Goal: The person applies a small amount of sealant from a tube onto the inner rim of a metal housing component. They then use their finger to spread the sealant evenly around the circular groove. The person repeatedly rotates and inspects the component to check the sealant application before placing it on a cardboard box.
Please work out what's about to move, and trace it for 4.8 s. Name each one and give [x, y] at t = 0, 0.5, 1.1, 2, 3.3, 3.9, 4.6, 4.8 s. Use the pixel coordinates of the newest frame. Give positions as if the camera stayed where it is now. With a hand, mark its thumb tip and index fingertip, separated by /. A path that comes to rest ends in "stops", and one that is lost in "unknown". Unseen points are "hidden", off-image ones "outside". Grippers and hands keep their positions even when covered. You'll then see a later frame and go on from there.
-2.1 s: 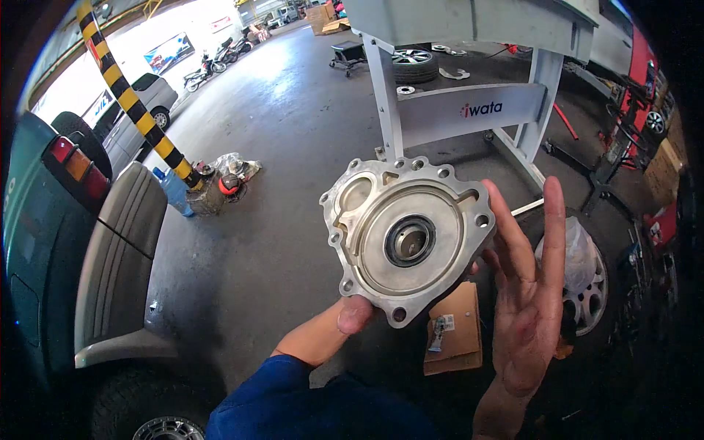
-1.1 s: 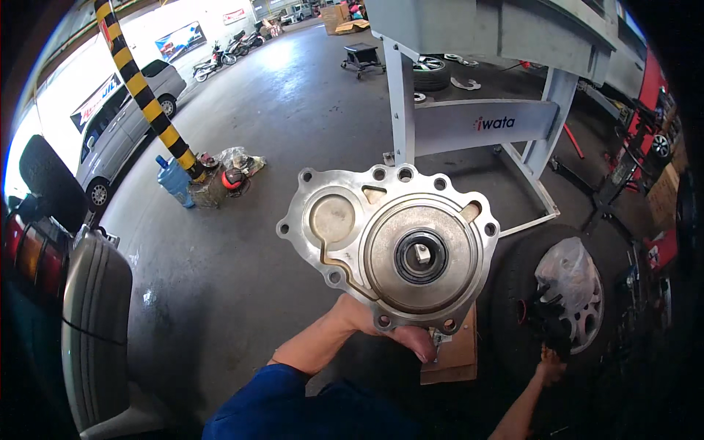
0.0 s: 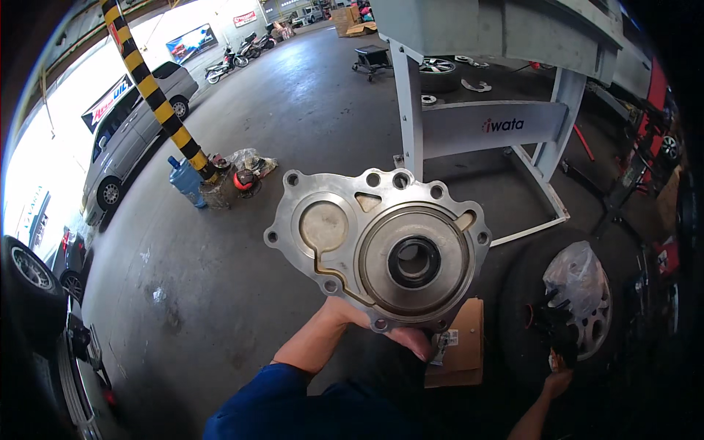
silver metal housing with bearing: [385, 247] [383, 248] [370, 237] [372, 241] [400, 263] [443, 388] [434, 399] [445, 402]
left hand: [402, 313]/[424, 265] [397, 321]/[419, 271] [405, 319]/[426, 270] [397, 324]/[419, 274] [401, 328]/[426, 282] outside/[451, 411] [422, 392]/[434, 377] [438, 380]/[440, 371]
right hand: [559, 374]/[569, 372] [559, 374]/[568, 369] [559, 378]/[572, 369] [559, 374]/[569, 366] [596, 339]/[591, 343] [497, 408]/[469, 390] [476, 422]/[458, 401] [484, 427]/[467, 406]

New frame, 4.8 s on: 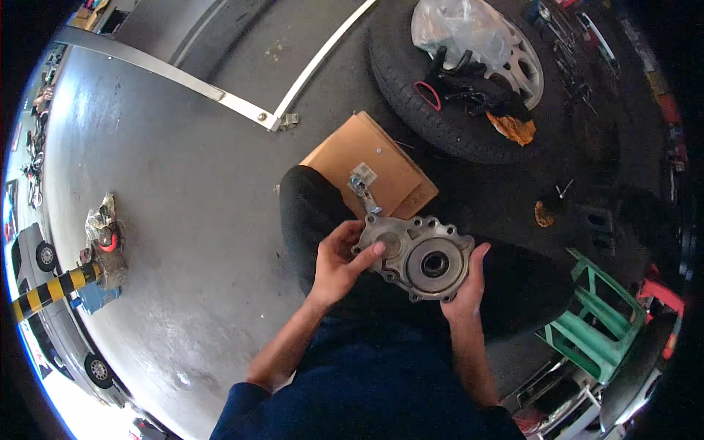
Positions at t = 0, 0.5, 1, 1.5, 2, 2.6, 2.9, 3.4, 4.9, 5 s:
silver metal housing with bearing: [416, 257] [483, 257] [509, 254] [505, 248] [503, 255] [479, 259] [463, 226] [436, 202] [377, 161] [377, 161]
left hand: [382, 247]/[376, 230] [418, 210]/[424, 213] [472, 302]/[477, 243] [459, 282]/[456, 243] [499, 329]/[508, 217] [375, 213]/[365, 205] [366, 172]/[362, 162] [351, 149]/[354, 141] [290, 263]/[290, 268] [302, 260]/[288, 258]
right hand: [487, 248]/[446, 236] [561, 278]/[528, 238] [571, 302]/[565, 253] [568, 284]/[557, 249] [573, 276]/[537, 243] [546, 260]/[515, 249] [519, 216]/[491, 214] [479, 193]/[453, 198] [417, 172]/[419, 178] [391, 188]/[403, 184]

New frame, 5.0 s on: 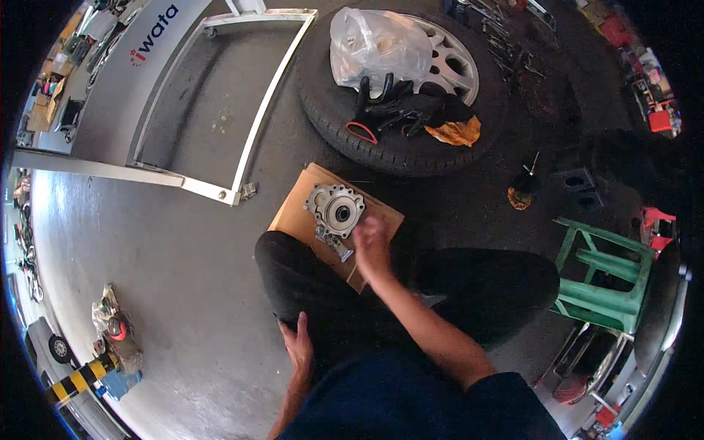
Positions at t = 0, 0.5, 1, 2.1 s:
black work glove with red cuff: [445, 110] [445, 110] [430, 110] [382, 165]
left hand: [295, 316]/[284, 315] [301, 333]/[284, 312] [314, 348]/[307, 357] [351, 173]/[335, 151]
right hand: [353, 232]/[365, 223] [367, 218]/[380, 227] [428, 94]/[436, 93] [421, 120]/[428, 113]

